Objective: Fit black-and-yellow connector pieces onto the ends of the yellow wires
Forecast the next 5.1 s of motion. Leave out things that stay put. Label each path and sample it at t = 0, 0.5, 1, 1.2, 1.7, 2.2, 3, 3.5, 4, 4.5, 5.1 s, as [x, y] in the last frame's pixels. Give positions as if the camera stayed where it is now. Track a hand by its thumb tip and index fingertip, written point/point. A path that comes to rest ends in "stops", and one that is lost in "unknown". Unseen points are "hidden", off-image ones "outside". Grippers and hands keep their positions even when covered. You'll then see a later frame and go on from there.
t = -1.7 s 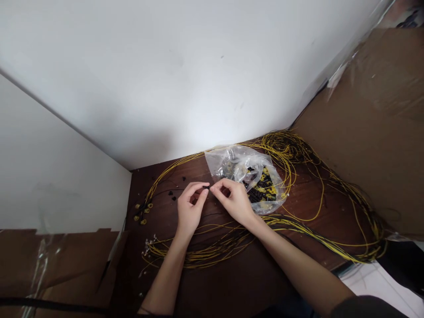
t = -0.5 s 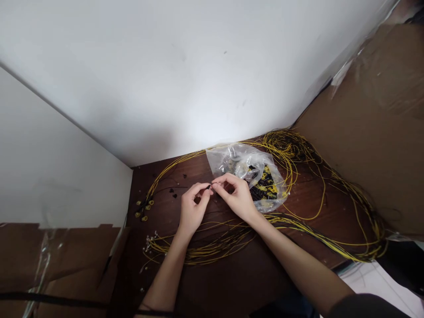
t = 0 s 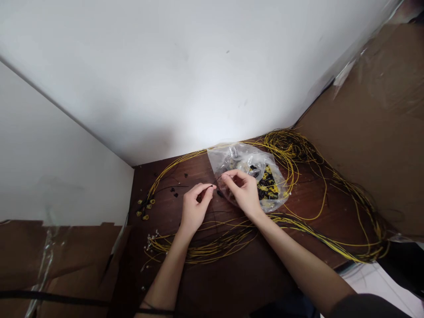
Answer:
thin black wire: [219, 182] [220, 181] [217, 185] [219, 181] [219, 183] [219, 181] [220, 179] [219, 183] [213, 187] [212, 188] [210, 189]
right hand: [222, 177]/[220, 179] [223, 177]/[221, 179] [218, 182]/[220, 182] [223, 176]/[225, 175] [215, 186]/[213, 181] [223, 175]/[223, 179] [228, 173]/[225, 171] [217, 185]/[211, 181] [216, 186]/[211, 184] [221, 182]/[216, 181] [225, 177]/[220, 176]

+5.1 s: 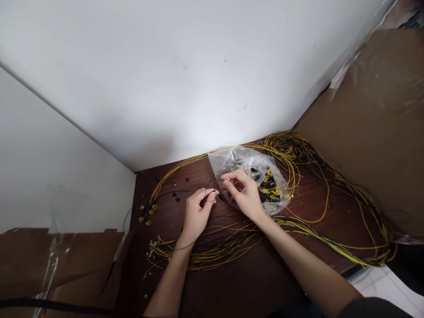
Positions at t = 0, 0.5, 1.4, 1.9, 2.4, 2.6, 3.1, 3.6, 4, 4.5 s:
thin black wire: [212, 193] [215, 190] stops
right hand: [226, 181]/[221, 180] [217, 190]/[214, 191] [220, 186]/[222, 187] [220, 187]/[218, 186] [219, 189]/[218, 185] [225, 182]/[225, 180] [224, 182]/[224, 181] [222, 184]/[221, 186] stops

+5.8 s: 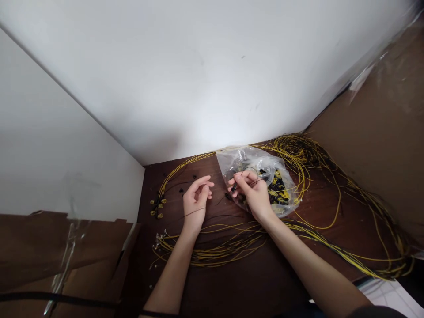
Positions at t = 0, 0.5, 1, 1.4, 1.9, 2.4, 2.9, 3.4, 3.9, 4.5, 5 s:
thin black wire: [219, 190] [210, 189] [204, 191] [206, 196] [218, 215] [229, 185] [228, 186] [227, 186] [228, 186] [229, 185] [233, 184]
small black connector sleeve: [233, 186] [240, 174] [228, 181] [256, 163] [260, 165] [220, 191] [222, 192] stops
left hand: [210, 186]/[211, 179] [186, 191]/[181, 181] [166, 193]/[159, 179] [170, 191]/[163, 178] [179, 183]/[180, 176] [211, 186]/[217, 186] [222, 196]/[223, 194] [223, 197]/[223, 195] stops
right hand: [236, 176]/[236, 178] [247, 170]/[248, 172] [234, 180]/[236, 176] [256, 166]/[260, 164] [260, 165]/[264, 162] [225, 188]/[226, 186] [228, 184]/[229, 184] [227, 185]/[226, 188] [224, 189]/[224, 191] [223, 190]/[224, 195] [236, 177]/[233, 181]

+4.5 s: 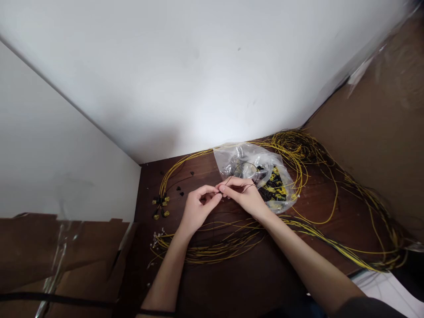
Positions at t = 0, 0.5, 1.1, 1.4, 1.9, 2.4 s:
right hand: [221, 188]/[221, 193] [233, 174]/[230, 178] [226, 180]/[227, 185] [224, 183]/[223, 184] [230, 176]/[227, 180] [232, 175]/[230, 181]

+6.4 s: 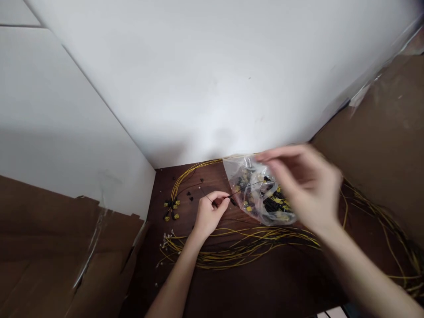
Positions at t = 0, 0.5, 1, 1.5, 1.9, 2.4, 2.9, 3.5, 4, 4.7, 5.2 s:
thin black wire: [244, 187] [227, 194] [231, 192] [232, 191] [238, 187] [232, 193] [223, 201] [224, 202] [222, 207] [224, 203] [230, 209]
small black connector sleeve: [229, 197] [224, 194] [224, 194] [226, 194] [226, 195] [217, 188] [208, 187] [208, 188] [210, 188] [213, 186] [225, 193]
left hand: [229, 200]/[230, 198] [227, 198]/[227, 196] [227, 198]/[227, 196] [227, 199]/[228, 196] [227, 199]/[227, 197] [218, 191]/[218, 188] [211, 186]/[210, 183] [210, 186]/[207, 184] [212, 188]/[211, 183] [216, 190]/[211, 185] [226, 197]/[223, 195]

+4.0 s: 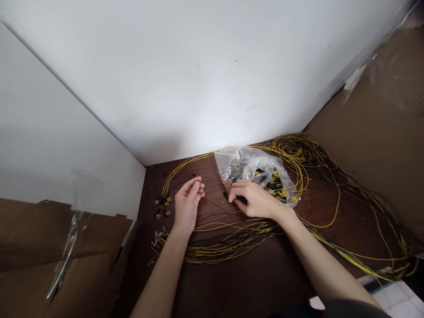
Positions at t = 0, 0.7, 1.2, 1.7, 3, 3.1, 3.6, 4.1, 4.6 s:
small black connector sleeve: [200, 183] [203, 181] [216, 187] [219, 190] [218, 193] stops
black-and-yellow connector cap: hidden [229, 186] [222, 187] [222, 188] [220, 191] stops
left hand: [202, 183]/[201, 178] [206, 185]/[202, 180] [217, 191]/[214, 189] [219, 194]/[218, 192] [221, 196]/[219, 195] [221, 196]/[219, 195] [221, 197]/[218, 194] [220, 199]/[219, 197] [220, 197]/[220, 188]
right hand: [239, 200]/[231, 204] [230, 190]/[229, 192] [223, 190]/[223, 184] [224, 188]/[223, 184] [222, 192]/[219, 192] [222, 192]/[219, 192] [221, 194]/[219, 195] [221, 195]/[220, 198] [223, 192]/[218, 192]

